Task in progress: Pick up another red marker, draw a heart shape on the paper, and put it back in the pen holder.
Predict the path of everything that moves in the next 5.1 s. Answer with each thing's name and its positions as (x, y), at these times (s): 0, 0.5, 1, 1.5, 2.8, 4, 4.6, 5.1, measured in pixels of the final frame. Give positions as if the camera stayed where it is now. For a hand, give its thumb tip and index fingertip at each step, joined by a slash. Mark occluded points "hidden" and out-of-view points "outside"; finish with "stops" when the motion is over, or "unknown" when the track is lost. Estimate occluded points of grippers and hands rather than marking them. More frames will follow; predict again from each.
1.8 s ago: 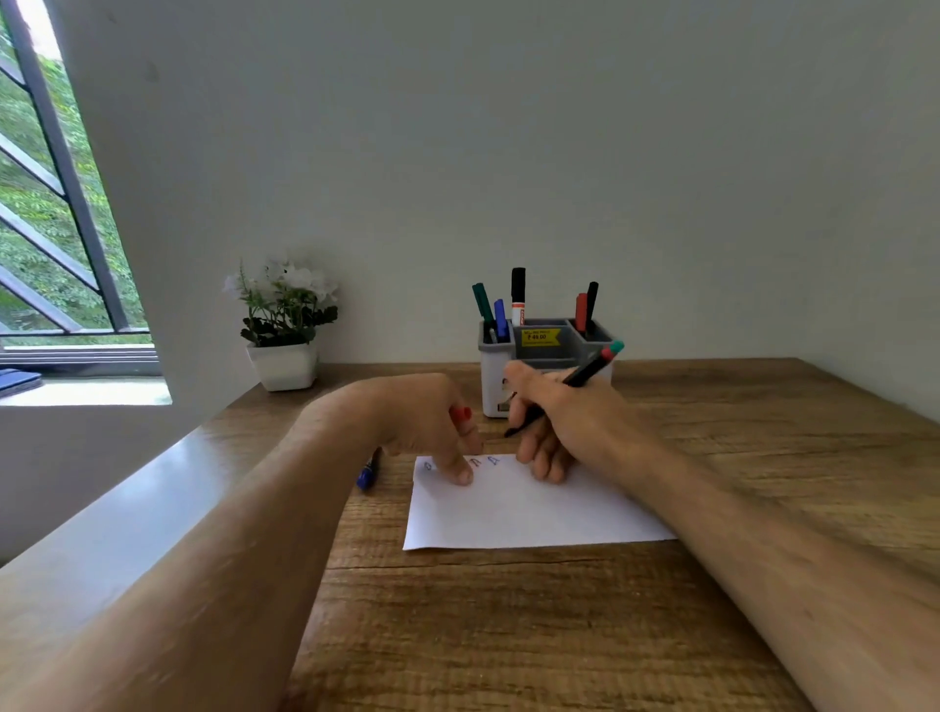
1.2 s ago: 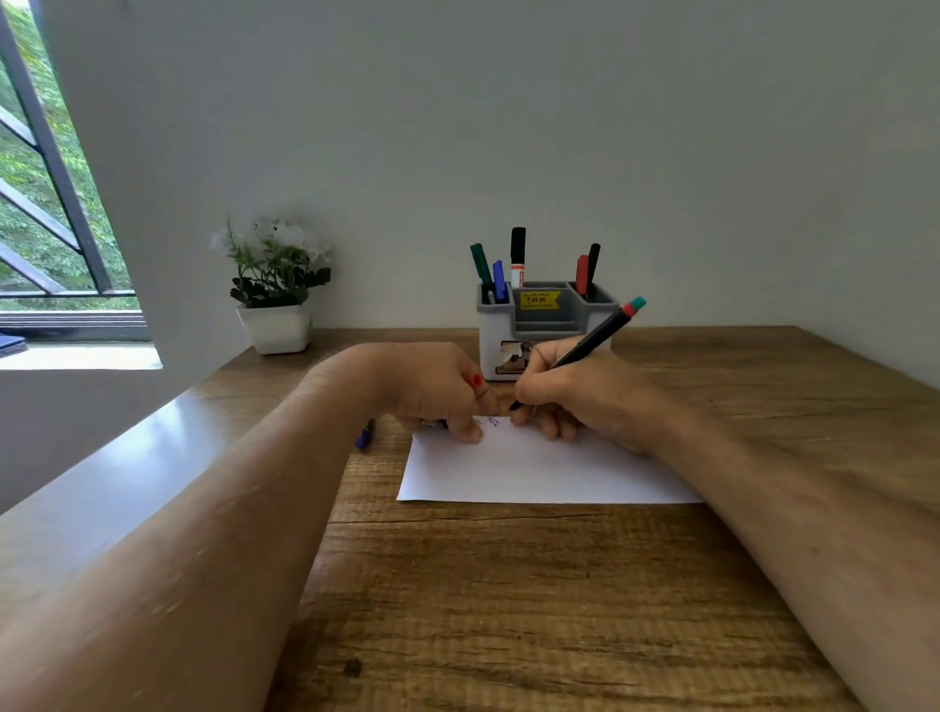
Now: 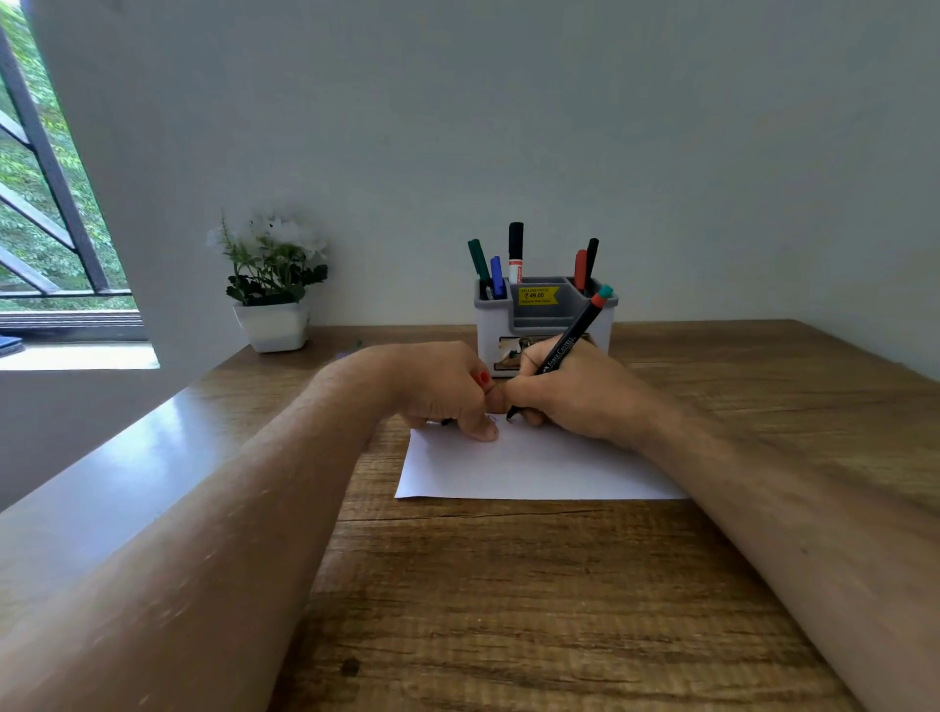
black marker with red cap: (560, 352) (563, 350) (613, 327) (622, 309) (514, 318) (467, 211) (486, 259) (485, 264)
red marker cap: (482, 377) (483, 379) (474, 343) (501, 331) (466, 302) (439, 180) (481, 242) (482, 246)
left hand: (495, 429)/(497, 409) (495, 432)/(499, 412) (481, 346)/(485, 346) (498, 346)/(511, 343) (451, 286)/(441, 280) (454, 201)/(428, 148) (493, 269)/(466, 194) (445, 286)/(432, 269)
right hand: (488, 394)/(518, 405) (486, 396)/(525, 405) (533, 355)/(543, 349) (567, 306)/(571, 313) (509, 321)/(507, 317) (530, 362)/(541, 328) (522, 361)/(537, 327) (526, 357)/(539, 341)

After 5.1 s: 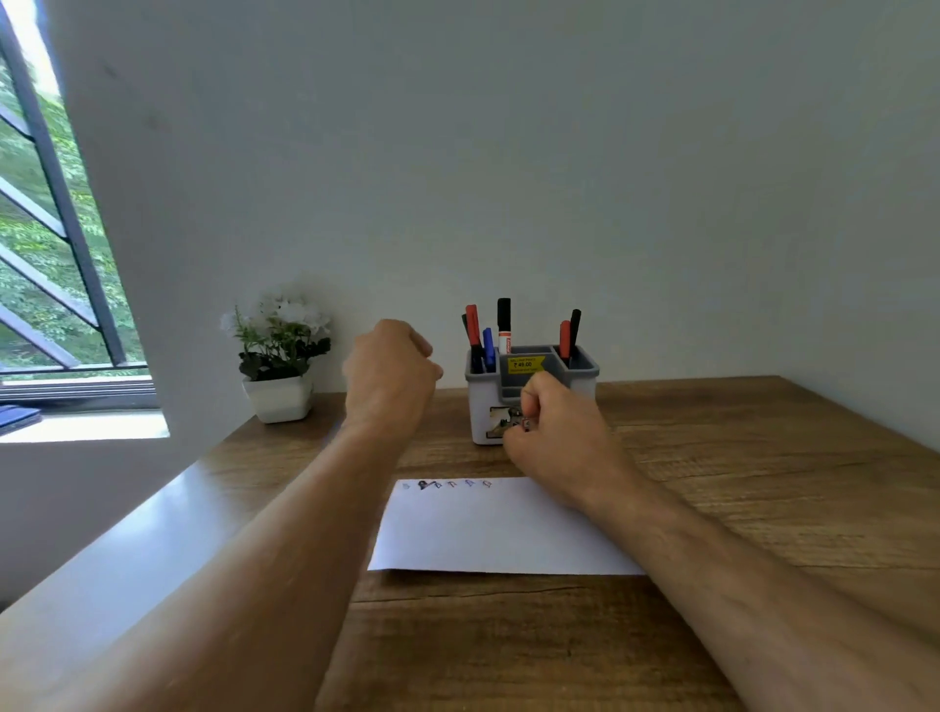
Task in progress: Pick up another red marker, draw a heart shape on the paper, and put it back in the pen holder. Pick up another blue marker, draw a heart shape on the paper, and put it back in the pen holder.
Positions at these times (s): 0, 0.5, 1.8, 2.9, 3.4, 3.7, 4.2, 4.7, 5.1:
thick blue marker with white and black barrel: hidden hidden (394, 400) (515, 406) (513, 407) (534, 394) (541, 412) (566, 406) (539, 426)
thick blue marker cap: hidden hidden (390, 347) (481, 388) (471, 396) (431, 364) (405, 427) hidden hidden
left hand: (436, 362)/(425, 346) (355, 415)/(366, 417) (400, 362)/(377, 320) (465, 378)/(474, 368) (466, 379)/(476, 377) (416, 357)/(436, 347) (424, 412)/(460, 409) (477, 500)/(481, 475) (476, 492)/(477, 473)
right hand: (512, 430)/(522, 417) (505, 437)/(516, 442) (475, 465)/(502, 477) (499, 405)/(496, 395) (482, 397)/(491, 406) (493, 374)/(504, 408) (527, 386)/(517, 350) (513, 387)/(508, 416) (492, 446)/(504, 457)

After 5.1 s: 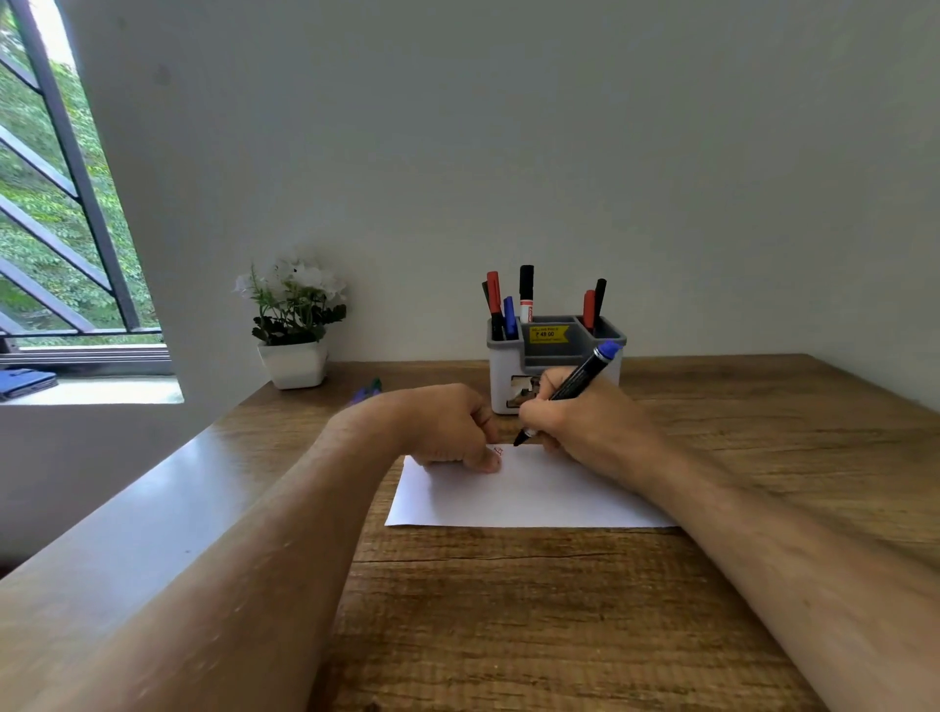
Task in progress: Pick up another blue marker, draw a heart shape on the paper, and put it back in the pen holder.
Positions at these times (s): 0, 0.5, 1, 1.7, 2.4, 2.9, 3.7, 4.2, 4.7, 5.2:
thick blue marker with white and black barrel: (567, 392) (567, 395) (561, 395) (578, 387) (576, 350) (584, 350) (523, 361) (519, 364) (515, 271) (560, 277)
thick blue marker cap: hidden hidden hidden hidden (489, 360) (487, 358) (474, 352) (465, 350) (485, 234) (553, 236)
left hand: (499, 459)/(499, 441) (501, 459)/(500, 439) (501, 458)/(499, 442) (500, 424)/(517, 409) (484, 361)/(494, 335) (481, 372)/(502, 335) (464, 341)/(462, 347) (488, 346)/(461, 338) (509, 246)/(476, 215) (550, 248)/(556, 221)
right hand: (517, 411)/(530, 423) (518, 414)/(536, 427) (515, 408)/(529, 426) (530, 395)/(546, 412) (582, 335)/(562, 337) (586, 332)/(558, 340) (535, 355)/(530, 357) (525, 354)/(523, 360) (556, 398)/(559, 410) (524, 386)/(532, 409)

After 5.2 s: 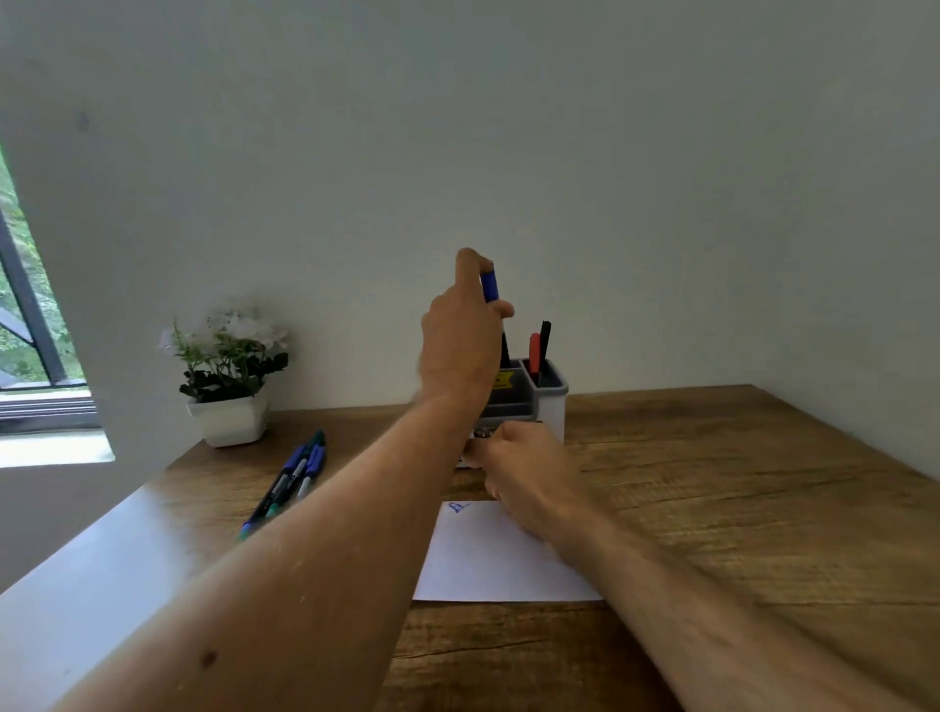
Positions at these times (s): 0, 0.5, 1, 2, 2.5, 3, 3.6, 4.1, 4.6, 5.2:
thick blue marker with white and black barrel: (498, 326) (511, 340) stops
thick blue marker cap: (489, 285) (509, 315) (505, 323) stops
slim blue marker with teal end: (307, 479) (307, 479) hidden hidden (377, 383) (442, 406) (476, 426) (482, 421) (504, 412) (504, 391)
slim blue marker cap: (314, 460) (314, 460) hidden hidden (379, 329) (421, 348) (448, 405) (447, 404) (417, 380) (405, 359)
left hand: (487, 297)/(491, 271) (504, 320)/(504, 285) (384, 377)/(377, 379) (328, 461)/(313, 445) (379, 369)/(383, 366) (439, 397)/(454, 394) (426, 381)/(436, 380) (430, 385)/(439, 386) (393, 368)/(395, 367) (391, 376)/(415, 351)
right hand: (462, 444)/(471, 468) (464, 448)/(478, 470) (454, 460)/(472, 477) (444, 464)/(467, 486) (445, 457)/(464, 483) (465, 397)/(460, 408) (462, 425)/(455, 402) (447, 411)/(455, 416) (481, 405)/(483, 408) (496, 384)/(491, 359)

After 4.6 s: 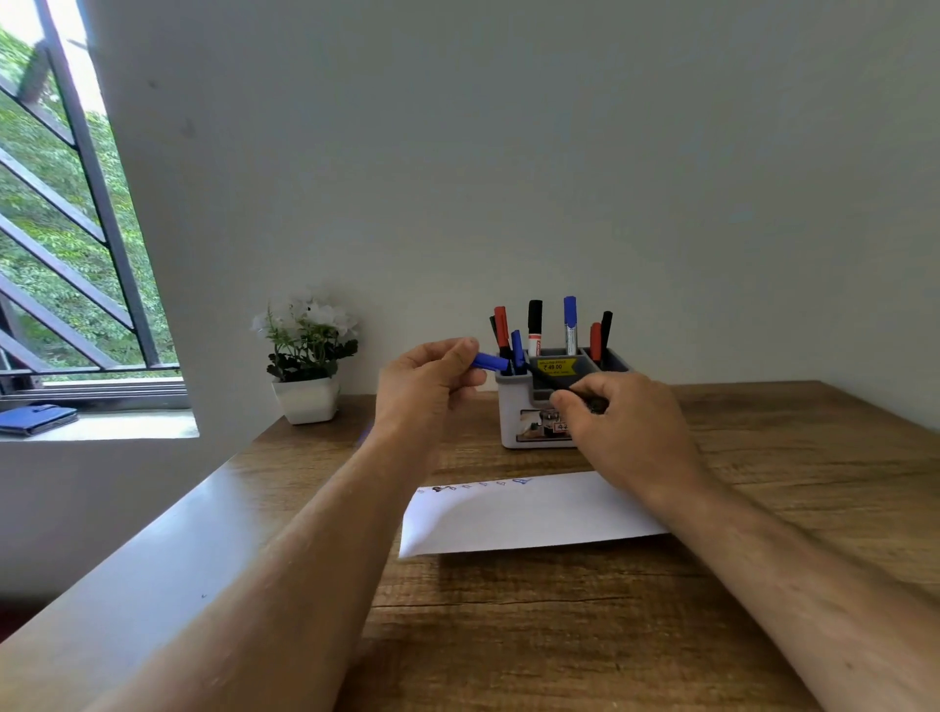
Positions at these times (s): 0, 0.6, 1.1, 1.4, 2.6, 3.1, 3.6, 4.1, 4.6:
slim blue marker with teal end: (576, 392) (580, 369) (602, 406) (600, 419) (584, 417) (584, 416) (587, 413) (629, 389) (615, 390)
slim blue marker cap: (491, 361) (481, 340) (483, 377) (494, 427) (505, 433) (505, 433) (503, 432) (504, 395) (515, 404)
left hand: (472, 347)/(472, 348) (470, 355)/(493, 332) (516, 410)/(506, 403) (513, 503)/(506, 463) (525, 495)/(509, 471) (523, 495)/(509, 472) (521, 495)/(510, 471) (492, 393)/(526, 408) (500, 394)/(534, 399)
right hand: (555, 383)/(554, 389) (572, 362)/(567, 340) (549, 401)/(550, 417) (538, 432)/(537, 445) (531, 449)/(549, 465) (531, 451)/(552, 465) (537, 447)/(559, 459) (580, 380)/(571, 384) (568, 376)/(560, 383)

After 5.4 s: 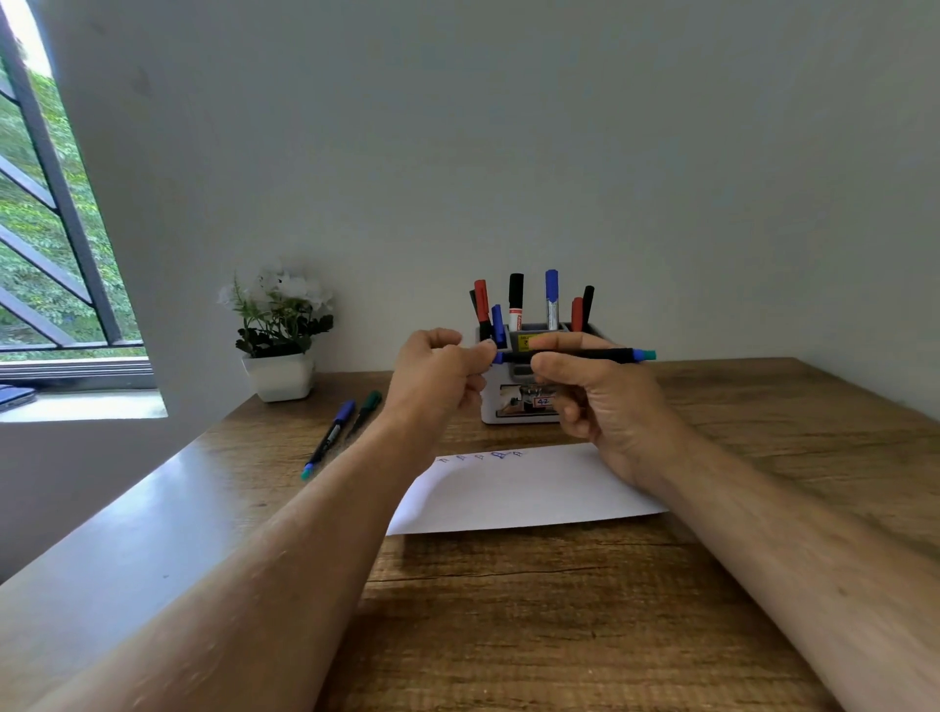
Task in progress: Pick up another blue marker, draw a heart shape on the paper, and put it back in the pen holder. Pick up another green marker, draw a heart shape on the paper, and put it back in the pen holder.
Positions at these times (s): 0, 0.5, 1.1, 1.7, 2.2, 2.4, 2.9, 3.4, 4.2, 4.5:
slim blue marker with teal end: (566, 355) (522, 358) (516, 357) (442, 288) (491, 289) (489, 307) (497, 329) stops
slim blue marker cap: (495, 357) (472, 351) (467, 345) (401, 259) (485, 252) (483, 270) (495, 316) stops
left hand: (485, 348)/(469, 341) (461, 336)/(451, 341) (466, 339)/(449, 331) (431, 270)/(380, 237) (490, 271)/(482, 223) (490, 294)/(481, 246) (474, 315)/(458, 273) (421, 354)/(399, 321) (372, 395)/(384, 390) (375, 396)/(386, 393)
right hand: (534, 358)/(529, 343) (529, 355)/(527, 355) (533, 342)/(528, 376) (509, 362)/(508, 425) (503, 367)/(503, 431) (502, 369)/(502, 434) (494, 378)/(500, 438) (492, 383)/(500, 442) (488, 391)/(496, 445) (487, 389)/(497, 447)

